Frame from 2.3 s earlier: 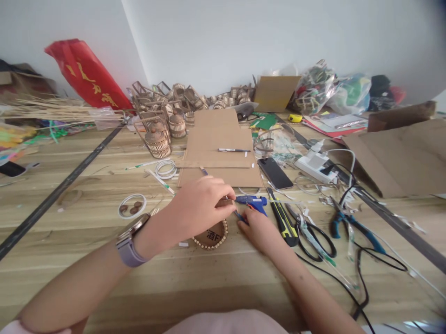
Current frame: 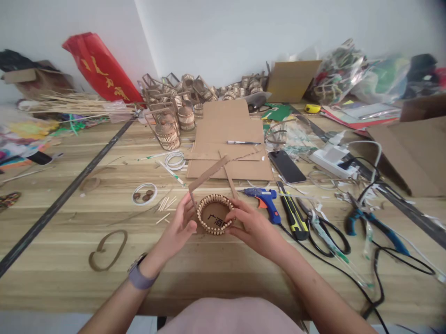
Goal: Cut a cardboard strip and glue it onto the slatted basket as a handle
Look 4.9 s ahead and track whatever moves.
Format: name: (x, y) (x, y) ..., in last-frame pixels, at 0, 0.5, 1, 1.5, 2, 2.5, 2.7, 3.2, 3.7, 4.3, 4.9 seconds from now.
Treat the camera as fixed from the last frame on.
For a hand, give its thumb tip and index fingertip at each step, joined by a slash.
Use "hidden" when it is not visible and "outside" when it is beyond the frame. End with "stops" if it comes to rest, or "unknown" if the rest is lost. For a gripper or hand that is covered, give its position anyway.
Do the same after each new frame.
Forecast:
slatted basket with bent cardboard handle attached: (215, 219) (214, 211) (212, 201) stops
round slatted lid with printed cardboard base: (215, 213) (214, 202) (211, 195) stops
blue hot glue gun: (265, 199) (265, 199) (265, 196) (276, 189) (266, 209) (262, 208) (261, 208) (260, 209) (261, 208) (263, 209) (264, 206)
left hand: (196, 221)/(194, 191) (206, 219)/(196, 187) (216, 226)/(219, 209) (223, 212)/(220, 213) (222, 212)/(220, 213) (221, 212)/(219, 213) (221, 211)/(220, 214) (221, 211)/(220, 214) (221, 211)/(220, 214) (221, 209)/(221, 213) (223, 207)/(221, 211)
right hand: (227, 228)/(225, 223) (221, 217)/(219, 207) (266, 204)/(274, 206) (272, 201)/(275, 199) (257, 214)/(257, 220) (254, 209)/(253, 222) (255, 209)/(252, 221) (254, 209)/(254, 224) (253, 209)/(259, 226) (255, 208)/(257, 225) (258, 206)/(255, 219)

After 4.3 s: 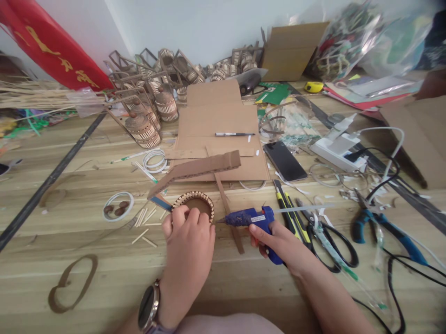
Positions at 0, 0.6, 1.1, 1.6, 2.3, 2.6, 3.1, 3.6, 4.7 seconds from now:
slatted basket with bent cardboard handle attached: (193, 213) (193, 213) (199, 211) (202, 210) (203, 209) (204, 209) (206, 209) stops
blue hot glue gun: (256, 221) (258, 220) (266, 220) (268, 230) (269, 233) (267, 233) (270, 230) stops
left hand: (206, 223)/(207, 228) (208, 221)/(206, 226) (207, 217)/(203, 225) (207, 216)/(204, 225) (210, 215)/(207, 225) stops
right hand: (247, 222)/(250, 237) (249, 222)/(248, 231) (257, 225)/(253, 233) (253, 238)/(252, 239) (252, 237)/(256, 241) (250, 238)/(256, 242) (255, 236)/(255, 238) (258, 237)/(256, 242) (254, 235)/(257, 238)

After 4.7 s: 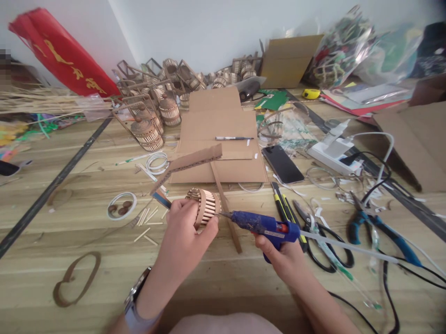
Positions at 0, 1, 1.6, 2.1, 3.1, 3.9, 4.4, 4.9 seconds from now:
slatted basket with bent cardboard handle attached: (207, 208) (196, 209) (196, 213) (197, 212) (192, 221) (193, 219) (197, 217) (202, 228)
round slatted lid with printed cardboard base: (199, 204) (195, 203) (196, 207) (197, 206) (196, 206) (194, 208) (197, 207) (201, 221)
blue hot glue gun: (266, 226) (260, 197) (250, 203) stops
left hand: (211, 215)/(210, 222) (205, 221)/(204, 228) (205, 225)/(204, 231) (207, 223)/(207, 228) (166, 226)/(162, 209) (180, 228)/(180, 209) (189, 230)/(184, 202) (187, 244)/(187, 213)
right hand: (251, 233)/(254, 237) (255, 198)/(253, 197) (241, 209)/(242, 210) (219, 218)/(220, 217) (213, 219)/(210, 212) (209, 223)/(205, 214) (211, 225)/(210, 189) (212, 241)/(208, 207)

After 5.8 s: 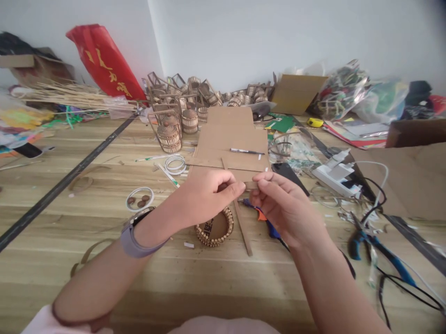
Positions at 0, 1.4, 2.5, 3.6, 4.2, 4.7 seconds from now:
long straight cardboard strip: (238, 210) (237, 210) (277, 163) (273, 160) (246, 158) (249, 153)
left hand: (243, 185)/(229, 200) (244, 206)/(232, 209) (242, 210)/(238, 211) (238, 210)/(236, 210) (244, 205)/(224, 213) (247, 212)/(226, 206)
right hand: (257, 181)/(256, 182) (243, 228)/(248, 229) (231, 228)/(233, 231) (230, 226)/(226, 221) (231, 228)/(225, 223) (230, 228)/(221, 217)

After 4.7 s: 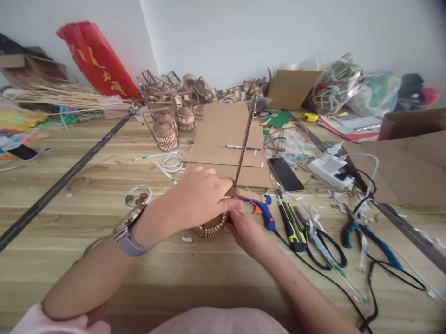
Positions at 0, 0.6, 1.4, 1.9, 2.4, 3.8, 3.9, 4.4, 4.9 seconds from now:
long straight cardboard strip: (244, 148) (248, 148) (248, 157) (248, 157) (249, 157) (255, 157) stops
left hand: (240, 204)/(220, 199) (249, 200)/(220, 205) (233, 195)/(222, 208) (233, 196)/(238, 201) (231, 197)/(237, 202) (233, 194)/(239, 193) (235, 195)/(240, 190) (224, 186)/(225, 176) (208, 235)/(207, 224)
right hand: (227, 222)/(218, 211) (226, 223)/(219, 210) (228, 225)/(217, 208) (225, 223)/(218, 213) (225, 223)/(217, 213) (225, 228)/(222, 205) stops

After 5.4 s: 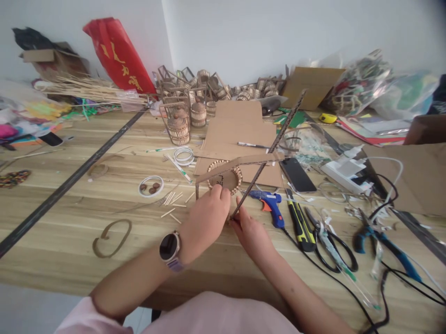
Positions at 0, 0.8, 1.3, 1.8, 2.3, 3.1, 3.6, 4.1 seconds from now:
long straight cardboard strip: (270, 154) (265, 150) (262, 147) (245, 144) (243, 145) (251, 155) (251, 154) (257, 154)
left hand: (222, 199)/(223, 201) (212, 229)/(216, 231) (216, 225)/(218, 228) (211, 219)/(209, 220) (216, 224)/(214, 221) (214, 222)/(212, 226) (218, 222)/(214, 223) (219, 224)/(214, 224)
right hand: (234, 221)/(234, 198) (232, 221)/(229, 203) (231, 221)/(230, 216) (223, 222)/(223, 211) (222, 223)/(220, 223) (220, 221)/(220, 223) (223, 219)/(222, 223) (269, 205)/(275, 203)

